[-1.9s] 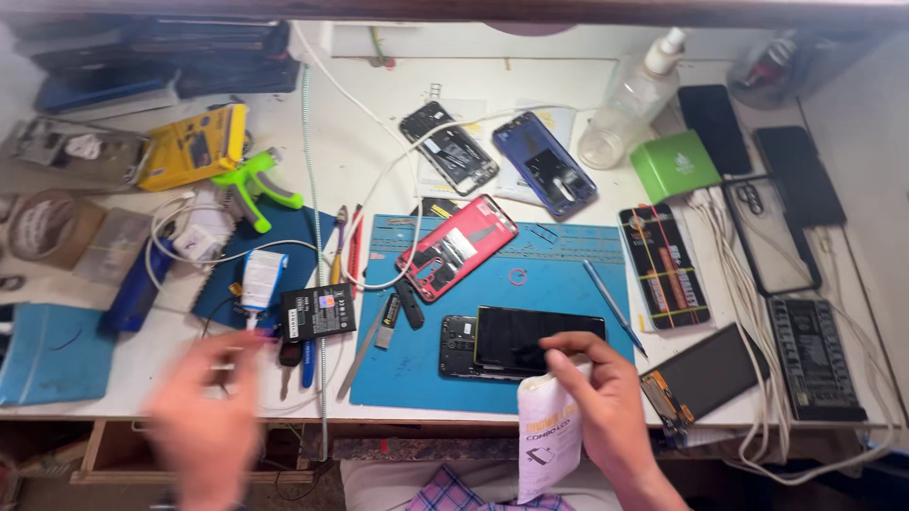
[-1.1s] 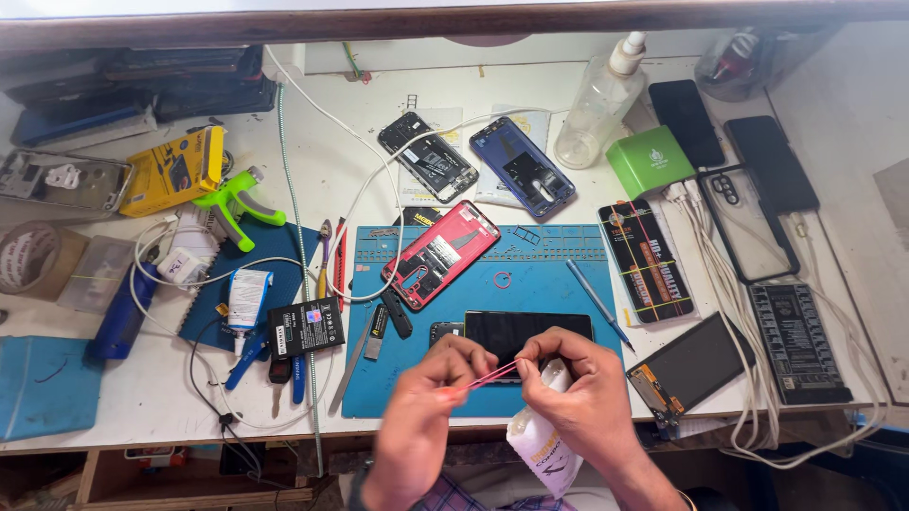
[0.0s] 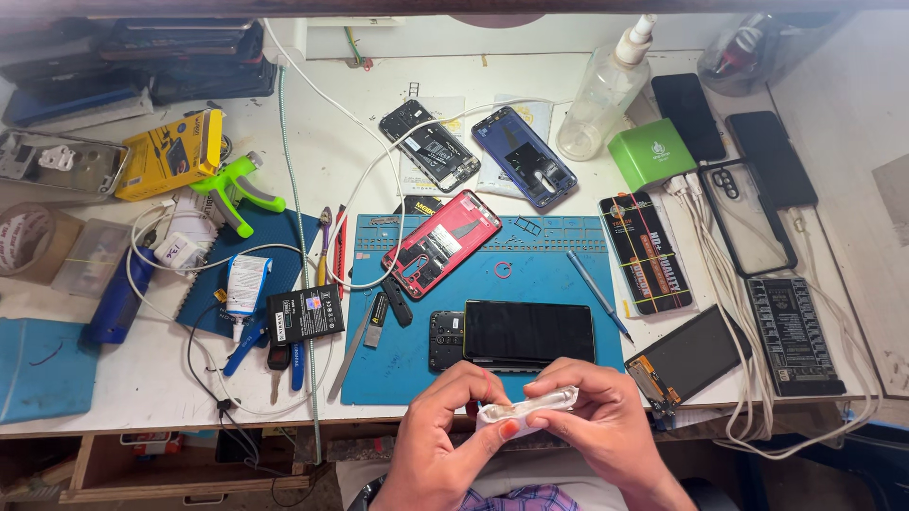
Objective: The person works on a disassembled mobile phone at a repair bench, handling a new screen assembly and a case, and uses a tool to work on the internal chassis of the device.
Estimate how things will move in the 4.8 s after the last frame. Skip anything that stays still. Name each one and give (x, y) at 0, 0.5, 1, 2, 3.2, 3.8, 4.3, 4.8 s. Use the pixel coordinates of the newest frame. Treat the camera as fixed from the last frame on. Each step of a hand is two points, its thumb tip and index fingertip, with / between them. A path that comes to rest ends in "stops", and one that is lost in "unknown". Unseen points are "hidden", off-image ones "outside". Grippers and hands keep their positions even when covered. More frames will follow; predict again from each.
white paper packet: (527, 410) (532, 401) (543, 431) (526, 424) (519, 419) (598, 192) outside hidden
red rubber band: (454, 393) (439, 410) (545, 472) hidden (529, 420) (626, 188) outside hidden
left hand: (514, 424)/(505, 413) (444, 409)/(471, 373) (547, 482)/(522, 391) (519, 416)/(515, 365) (514, 418)/(497, 404) (433, 327)/(432, 335) (423, 335)/(428, 340) (415, 331)/(422, 336)
right hand: (534, 418)/(531, 393) (562, 402)/(565, 403) (552, 444)/(559, 430) (553, 395)/(557, 382) (553, 406)/(550, 395) (697, 119)/(709, 73) outside unknown

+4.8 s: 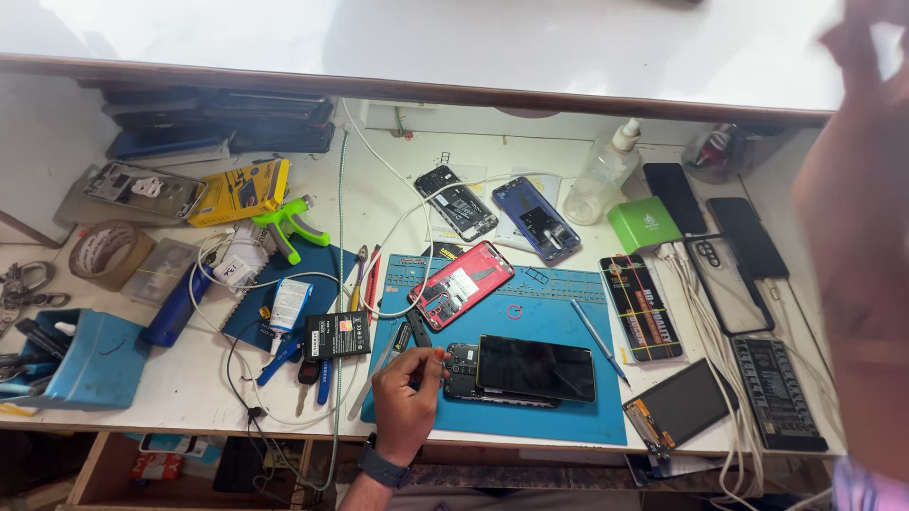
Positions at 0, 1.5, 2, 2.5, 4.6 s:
yellow-green smartphone: (535, 369) (555, 300) (495, 294) (447, 317) hidden
left hand: (442, 351)/(448, 357) (444, 356)/(449, 364) (493, 324)/(485, 299) (477, 318)/(442, 283) (649, 40)/(641, 30)

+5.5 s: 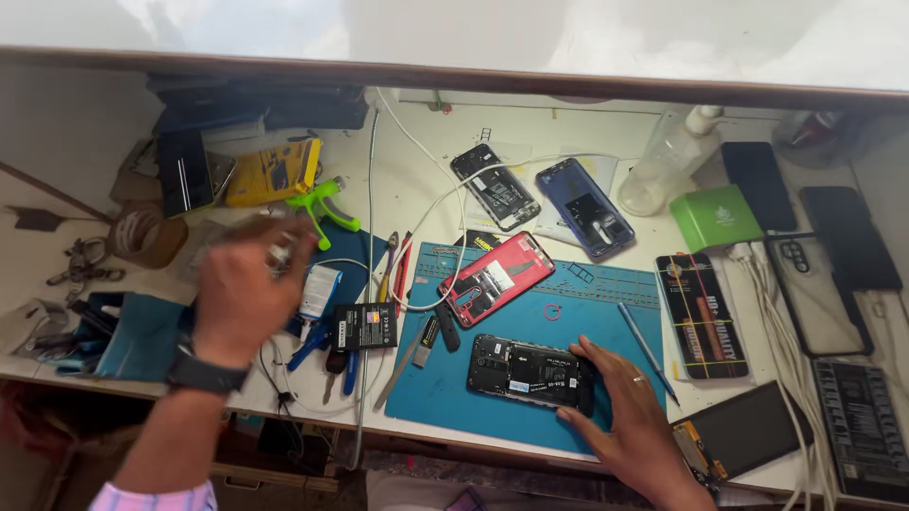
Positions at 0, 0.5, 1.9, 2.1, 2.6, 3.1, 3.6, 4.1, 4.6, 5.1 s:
blue precision screwdriver: (646, 351) (646, 351) (616, 373) (511, 371) (443, 357) (478, 349) (552, 390) (550, 398) (531, 380) (549, 393)
left hand: (305, 250)/(302, 233) (433, 363)/(424, 348) (502, 387)/(499, 369) (504, 379)/(508, 366) (449, 367)/(446, 343) (482, 369)/(442, 315) (567, 402)/(513, 335) (566, 408)/(512, 342) (542, 386)/(483, 326) (561, 405)/(511, 344)
right hand: (562, 416)/(585, 339) (578, 404)/(610, 337) (600, 376)/(604, 363) (546, 381)/(551, 365) (575, 312)/(581, 309) (624, 368)/(632, 369) (611, 422)/(627, 408) (612, 431)/(627, 417) (603, 424)/(626, 413) (606, 425)/(629, 408)

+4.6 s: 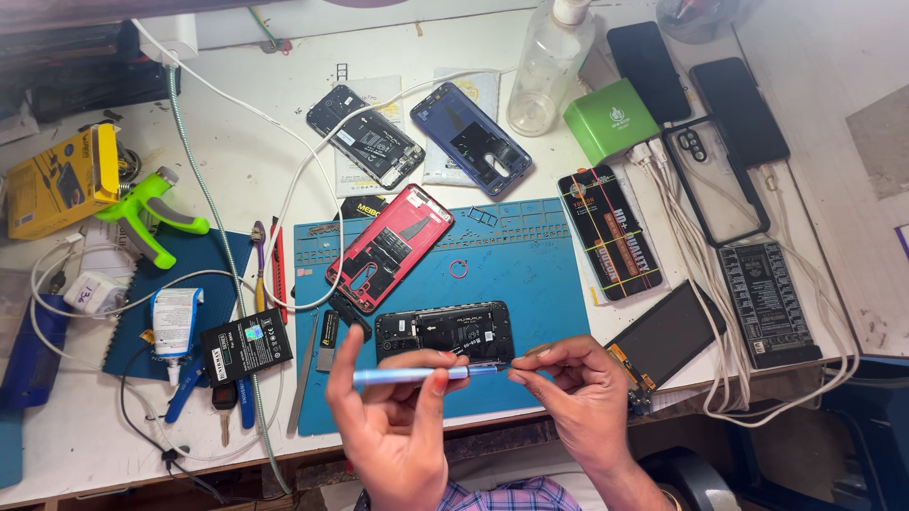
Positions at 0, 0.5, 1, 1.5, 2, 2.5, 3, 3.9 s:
blue precision screwdriver: (426, 373) (448, 383) (439, 355) (494, 345) (496, 342) hidden hidden hidden
left hand: (442, 374)/(360, 327) (466, 389)/(389, 345) (448, 357)/(374, 305) (499, 341)/(481, 302) (505, 339)/(494, 297) (534, 362)/(553, 352) (524, 337)/(526, 324) (527, 335)/(529, 314)
right hand: (523, 376)/(542, 360) (525, 377)/(543, 354) (523, 380)/(541, 344) (512, 375)/(517, 353) (513, 370)/(517, 356) (526, 375)/(526, 352) (508, 348)/(504, 324) (508, 349)/(508, 323)

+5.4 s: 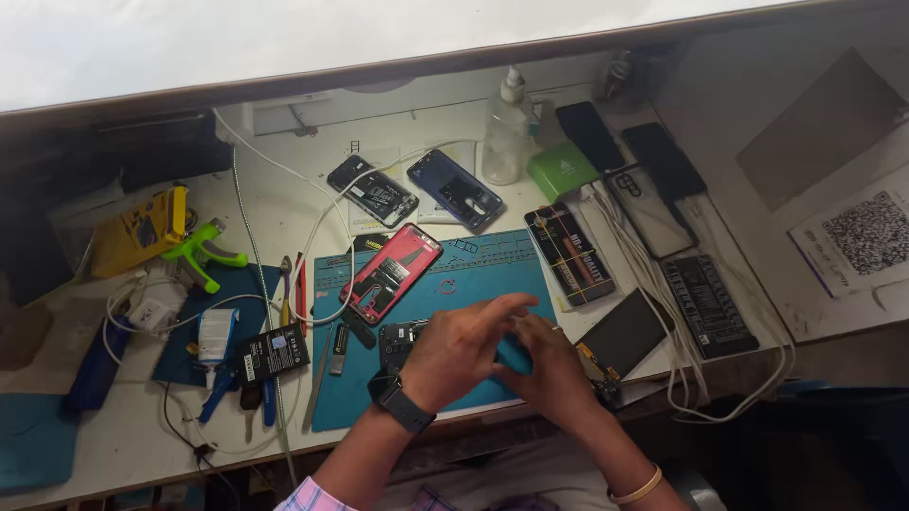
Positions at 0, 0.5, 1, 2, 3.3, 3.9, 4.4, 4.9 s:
black phone with exposed internals: (419, 348) (419, 348) (419, 348) (430, 300) (444, 321) (436, 307) (406, 336) (354, 370)
left hand: (505, 330)/(530, 297) (496, 333)/(527, 305) (490, 327)/(522, 296) (384, 330)/(375, 303) (413, 313)/(419, 300) (414, 305)/(451, 295) (356, 331)/(426, 317) (312, 359)/(368, 349)
right hand: (498, 368)/(504, 324) (495, 365)/(503, 328) (493, 359)/(502, 321) (473, 331)/(465, 254) (474, 292)/(461, 295) (486, 283)/(470, 280) (442, 307)/(432, 291) (336, 348)/(312, 338)

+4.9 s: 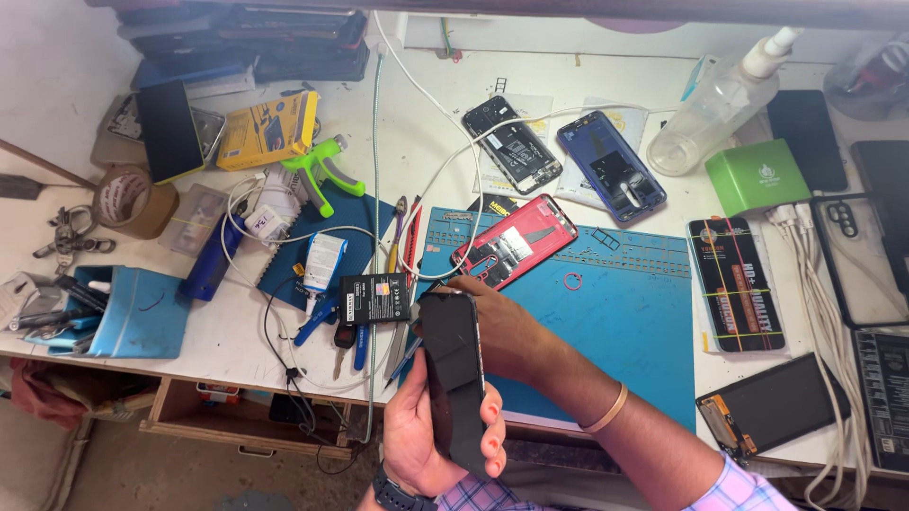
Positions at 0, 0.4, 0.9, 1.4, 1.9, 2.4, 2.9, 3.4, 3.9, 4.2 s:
black phone with exposed internals: (454, 380) (458, 387) (543, 342) (538, 347) (545, 349) (547, 348) (548, 349) (549, 351) (554, 352) (558, 354)
blue precision screwdriver: (408, 355) (539, 283) (670, 355) (642, 377) (643, 377) (653, 387) (652, 391) stops
left hand: (414, 353)/(478, 368) (414, 354)/(493, 368) (499, 319)/(557, 332) (496, 322)/(554, 340) (499, 323)/(565, 344) (501, 321)/(571, 347) (503, 320)/(573, 349) (503, 321)/(573, 351) (508, 322)/(578, 352) (512, 323)/(582, 354)
right hand: (437, 347)/(417, 329) (562, 300)/(557, 279) (714, 317)/(688, 336) (609, 361)/(604, 347) (592, 359)/(589, 349) (591, 361)/(596, 355) (588, 363)/(591, 355) (587, 364)/(590, 356) (591, 365)/(593, 363) (594, 366)/(596, 364)

